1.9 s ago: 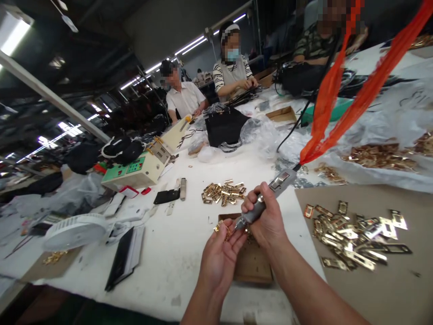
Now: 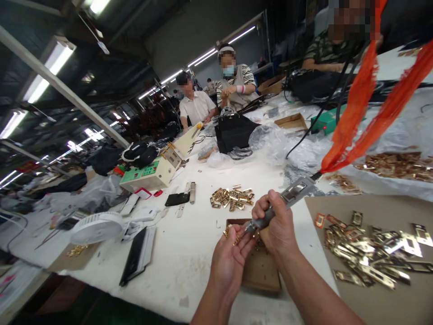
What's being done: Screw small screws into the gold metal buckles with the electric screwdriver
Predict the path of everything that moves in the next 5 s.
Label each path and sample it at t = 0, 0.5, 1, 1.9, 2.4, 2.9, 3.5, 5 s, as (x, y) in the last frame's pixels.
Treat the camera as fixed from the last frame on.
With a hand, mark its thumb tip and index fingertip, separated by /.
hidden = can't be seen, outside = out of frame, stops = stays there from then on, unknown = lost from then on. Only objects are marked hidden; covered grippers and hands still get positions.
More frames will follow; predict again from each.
grey electric screwdriver with orange strap: (281, 204) (287, 203) (289, 208) (277, 208) (271, 211) (274, 208) (278, 204) (284, 203)
small stack of gold buckles: (231, 234) (237, 234) (238, 241) (236, 242) (234, 235) (231, 228) (232, 231) (237, 235)
left hand: (236, 228)/(240, 230) (246, 234)/(251, 234) (244, 237)/(251, 240) (248, 246)/(251, 244) unknown
right hand: (270, 192)/(271, 206) (279, 189)/(277, 204) (273, 193)/(276, 207) (265, 195)/(269, 203) (261, 196)/(265, 205) unknown

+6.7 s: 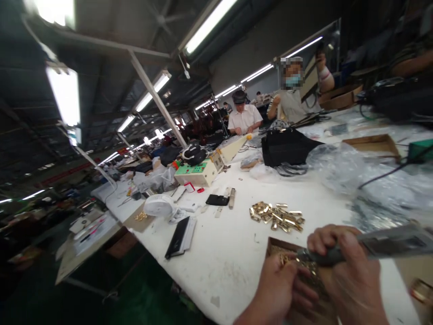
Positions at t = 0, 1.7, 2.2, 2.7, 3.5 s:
grey electric screwdriver with orange strap: hidden hidden (350, 247) (352, 237) (346, 240)
small stack of gold buckles: (287, 260) (284, 267) (276, 255) (280, 247) (278, 246)
left hand: (295, 259)/(298, 259) (307, 263)/(305, 276) (284, 246)/(292, 253) (283, 238)/(288, 239) (286, 237)/(291, 245)

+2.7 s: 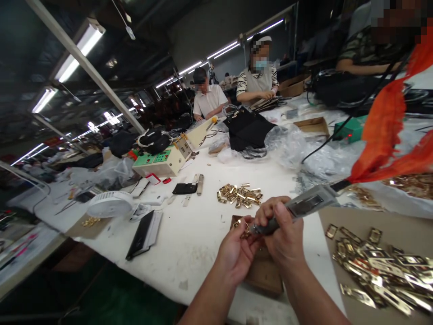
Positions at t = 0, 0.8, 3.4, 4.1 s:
grey electric screwdriver with orange strap: (294, 209) (290, 214) (298, 206) (271, 197)
small stack of gold buckles: (242, 227) (239, 227) (256, 245) hidden
left hand: (244, 219)/(249, 219) (246, 218)/(251, 224) (273, 238)/(272, 232) (218, 203)/(221, 202)
right hand: (276, 205)/(275, 211) (261, 207)/(268, 215) (285, 189)/(287, 196) (290, 192)/(298, 194)

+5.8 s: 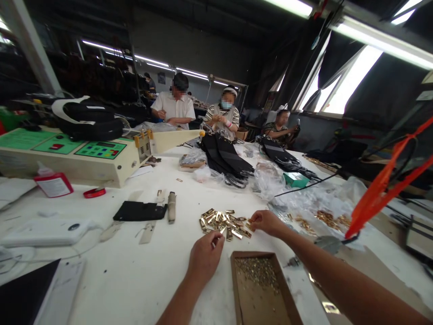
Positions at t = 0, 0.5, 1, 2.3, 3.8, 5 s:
left hand: (223, 237)/(224, 241) (223, 238)/(224, 241) (223, 238)/(224, 240) (224, 240)/(225, 241) (225, 244)/(225, 243) (227, 240)/(230, 248)
right hand: (253, 226)/(252, 224) (253, 230)/(253, 227) (250, 229)/(250, 227) (245, 233)/(247, 235) (249, 228)/(254, 233) unknown

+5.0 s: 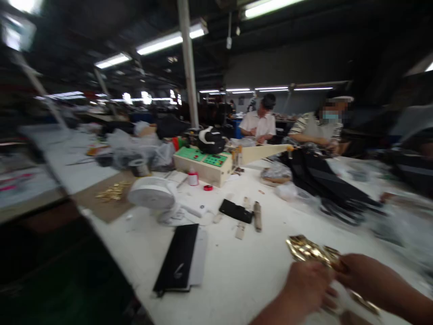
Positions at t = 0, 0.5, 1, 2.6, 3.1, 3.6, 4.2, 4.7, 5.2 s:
bunch of gold buckles: (326, 265) (306, 256) (290, 249) hidden (313, 263) (309, 264) (308, 260) (300, 247) (299, 250)

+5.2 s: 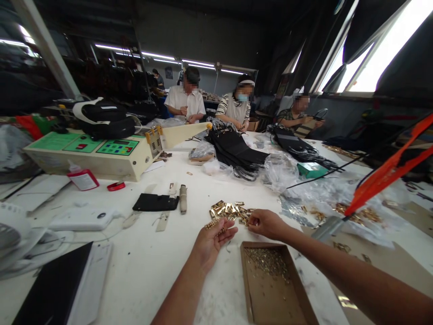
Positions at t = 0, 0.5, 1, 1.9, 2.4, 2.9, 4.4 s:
grey electric screwdriver with orange strap: (326, 229) (326, 229) (326, 229) (326, 229) (326, 229) (326, 229) (334, 221)
bunch of gold buckles: (214, 225) (214, 225) (212, 222) (240, 262) outside (300, 317) (283, 265)
left hand: (225, 220)/(228, 220) (224, 220)/(228, 221) (222, 217)/(225, 218) (244, 260)/(248, 259) outside (320, 314)/(306, 296) (296, 266)/(291, 263)
right hand: (251, 228)/(252, 226) (246, 225)/(245, 224) (236, 219)/(236, 219) (256, 306)/(242, 254) outside unknown

